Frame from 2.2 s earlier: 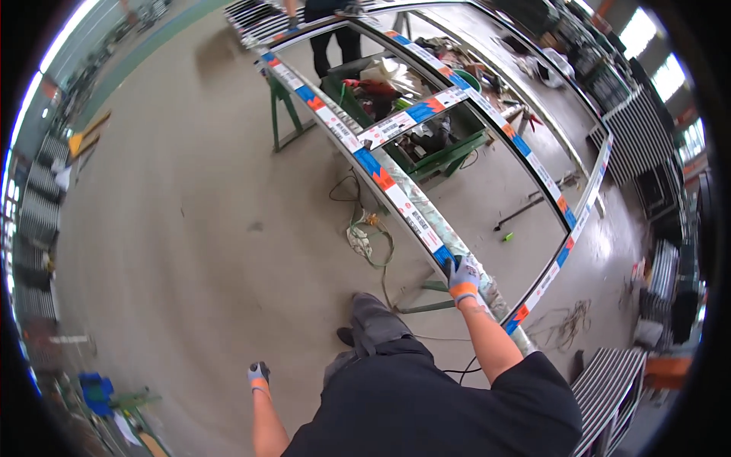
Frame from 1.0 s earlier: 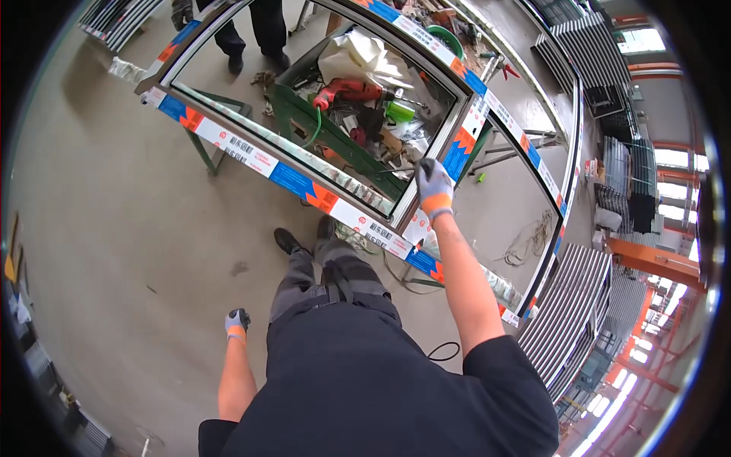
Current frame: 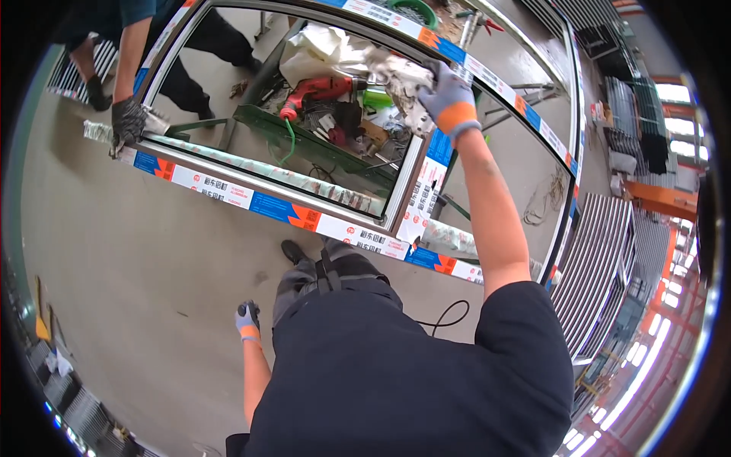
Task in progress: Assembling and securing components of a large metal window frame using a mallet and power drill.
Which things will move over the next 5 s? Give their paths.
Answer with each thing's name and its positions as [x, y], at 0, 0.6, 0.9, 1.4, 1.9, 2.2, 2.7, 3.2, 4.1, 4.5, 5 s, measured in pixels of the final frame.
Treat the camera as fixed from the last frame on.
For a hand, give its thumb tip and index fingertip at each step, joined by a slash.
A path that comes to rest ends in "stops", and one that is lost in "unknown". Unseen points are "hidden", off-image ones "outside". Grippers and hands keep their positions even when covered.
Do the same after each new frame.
dirty white rag: [400, 82] [413, 197] [424, 151] [449, 66] [433, 79] [398, 142] [413, 83] [429, 67] [405, 131] [339, 186] [352, 192]
left hand: [250, 302]/[252, 303] [270, 205]/[270, 190] [286, 190]/[287, 171] [279, 196]/[283, 176] [281, 197]/[287, 178] [279, 197]/[285, 180] [276, 201]/[284, 184] [276, 201]/[286, 185] [281, 188]/[292, 171] [285, 188]/[294, 170] [289, 196]/[300, 174]
right hand: [418, 89]/[427, 72] [407, 206]/[418, 201] [407, 163]/[419, 163] [435, 76]/[442, 77] [436, 86]/[440, 82] [404, 163]/[407, 161] [423, 102]/[426, 99] [433, 58]/[437, 56] [396, 159]/[403, 154] [313, 192]/[323, 192] [344, 223]/[351, 214]

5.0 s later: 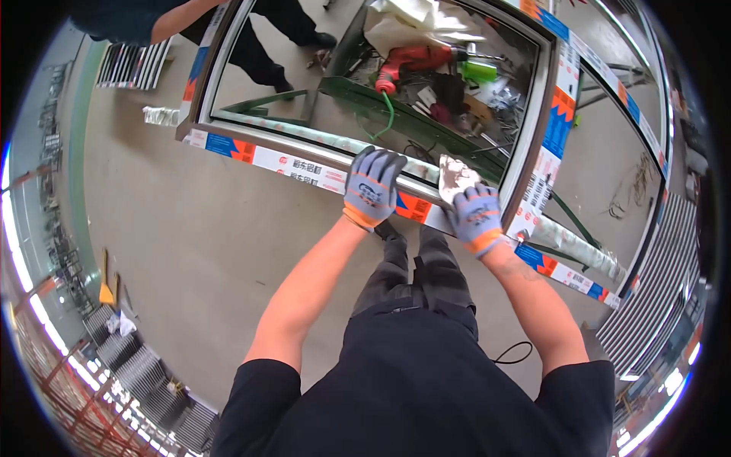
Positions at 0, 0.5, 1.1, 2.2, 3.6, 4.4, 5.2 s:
dirty white rag: [457, 177] [409, 173] [346, 143] [432, 177] [519, 189] [470, 148] hidden
left hand: [389, 180]/[403, 157] [282, 235]/[271, 225] [281, 244]/[279, 237] [281, 241]/[282, 237] [363, 166]/[367, 150] [360, 171]/[364, 153] [469, 132]/[470, 131]
right hand: [447, 211]/[455, 201] [424, 214]/[426, 195] [341, 178]/[346, 161] [388, 191]/[395, 191] [544, 195]/[556, 187] [454, 167]/[462, 144] [520, 222]/[533, 212]

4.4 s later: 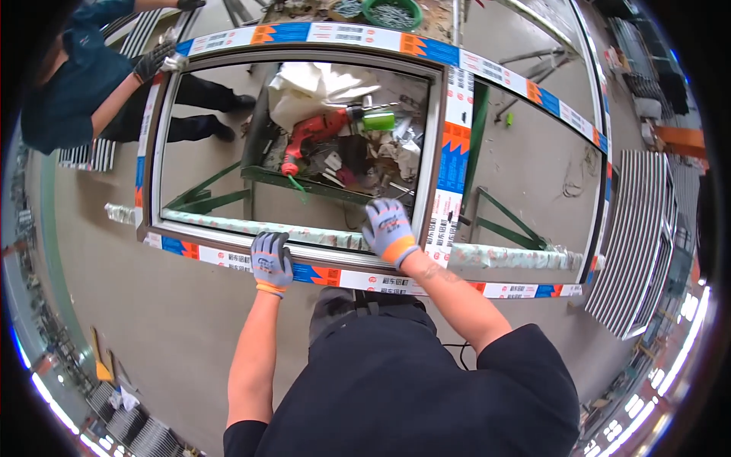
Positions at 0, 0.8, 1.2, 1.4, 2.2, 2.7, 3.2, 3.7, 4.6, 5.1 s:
black corded power drill: hidden hidden [420, 174] [420, 174] [412, 195] [371, 356] [343, 424] [363, 411] [352, 368] [362, 364]
left hand: [286, 251]/[285, 236] [389, 178]/[391, 176] [345, 151]/[341, 157] [351, 160]/[346, 156] [333, 211]/[328, 194] [323, 328]/[323, 308] [299, 375]/[304, 363] [401, 278]/[427, 277] [396, 274]/[432, 282] [397, 282]/[430, 288]
right hand: [366, 227]/[370, 205] [438, 261]/[450, 248] [439, 263]/[449, 250] [440, 267]/[448, 252] [437, 260]/[447, 249] [370, 326]/[397, 295] [351, 399]/[346, 366] [312, 358]/[327, 336] [287, 339]/[306, 316] [293, 348]/[313, 324]

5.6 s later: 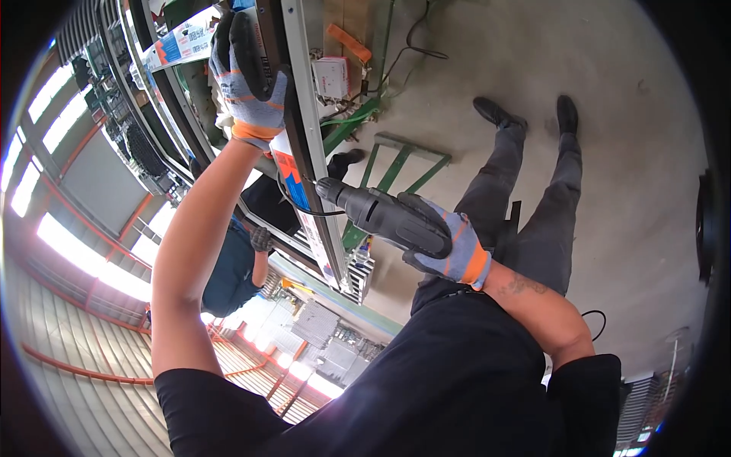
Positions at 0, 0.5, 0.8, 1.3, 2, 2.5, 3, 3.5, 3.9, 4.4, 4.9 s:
black corded power drill: [386, 216] [384, 219] [384, 217] [379, 219] [378, 219] [377, 220] [376, 218] [373, 213] stops
right hand: [410, 259]/[406, 199] [409, 262]/[404, 206] [415, 255]/[402, 205] [414, 259]/[400, 207] [407, 258]/[403, 212] [412, 255]/[399, 218] [409, 256]/[400, 214] [407, 246]/[394, 207] [415, 262]/[398, 212] [418, 273]/[398, 212] [413, 247]/[397, 207]

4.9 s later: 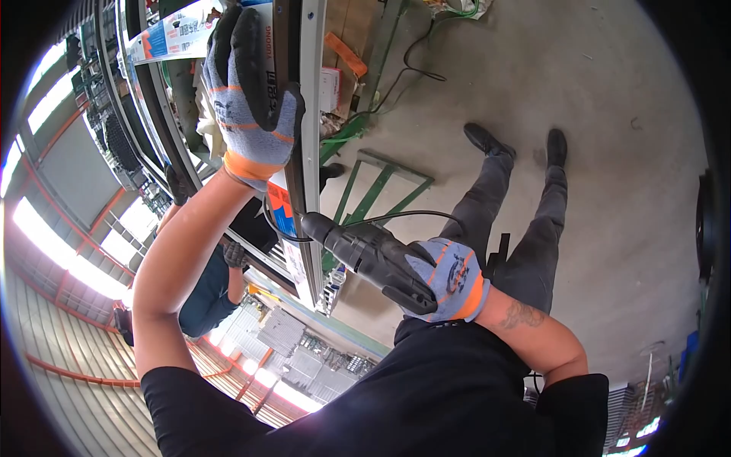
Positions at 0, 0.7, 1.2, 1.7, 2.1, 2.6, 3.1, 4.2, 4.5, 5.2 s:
black corded power drill: [368, 257] [388, 261] [650, 240] [447, 319] [390, 310] [377, 303] [376, 300] [366, 310] [358, 309] [366, 303]
left hand: [293, 80]/[265, 18] [290, 83]/[253, 11] [295, 65]/[240, 26] [306, 290]/[295, 286] [294, 279]/[290, 276] [290, 286]/[289, 278] [289, 289]/[289, 281] [288, 287]/[290, 280] [291, 286]/[292, 282] [299, 286]/[295, 283]
right hand: [410, 292]/[397, 252] [430, 306]/[417, 261] [618, 305]/[646, 271] [466, 340]/[475, 328] [407, 326]/[398, 312] [398, 319]/[387, 305] [396, 317]/[384, 305] [385, 325]/[372, 312] [376, 322]/[365, 311] [380, 320]/[375, 304]

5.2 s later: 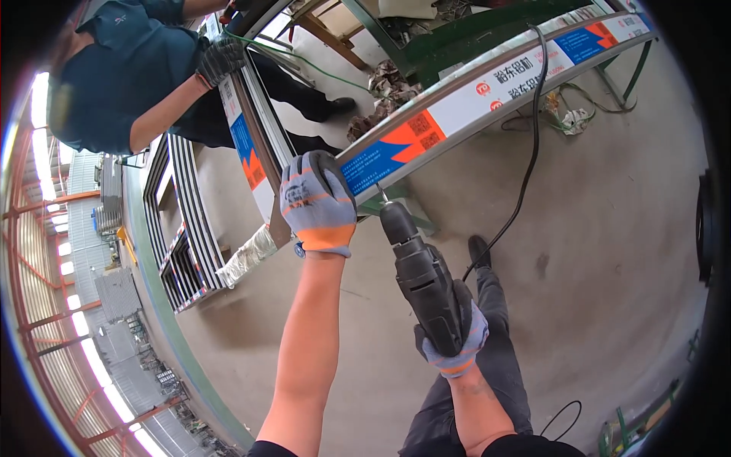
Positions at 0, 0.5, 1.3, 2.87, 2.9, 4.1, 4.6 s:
black corded power drill: [423, 280] [419, 282] [421, 281] [419, 270] [418, 271] [612, 326] hidden
left hand: [325, 169]/[321, 159] [320, 173]/[315, 158] [321, 172]/[323, 162] [322, 169]/[327, 165] [320, 170]/[326, 166] [317, 172]/[307, 162] [677, 303]/[679, 264]
right hand: [422, 326]/[453, 283] [421, 329]/[449, 286] [420, 332]/[453, 287] [429, 313]/[452, 278] [428, 313]/[451, 278] [600, 375]/[623, 333] unknown

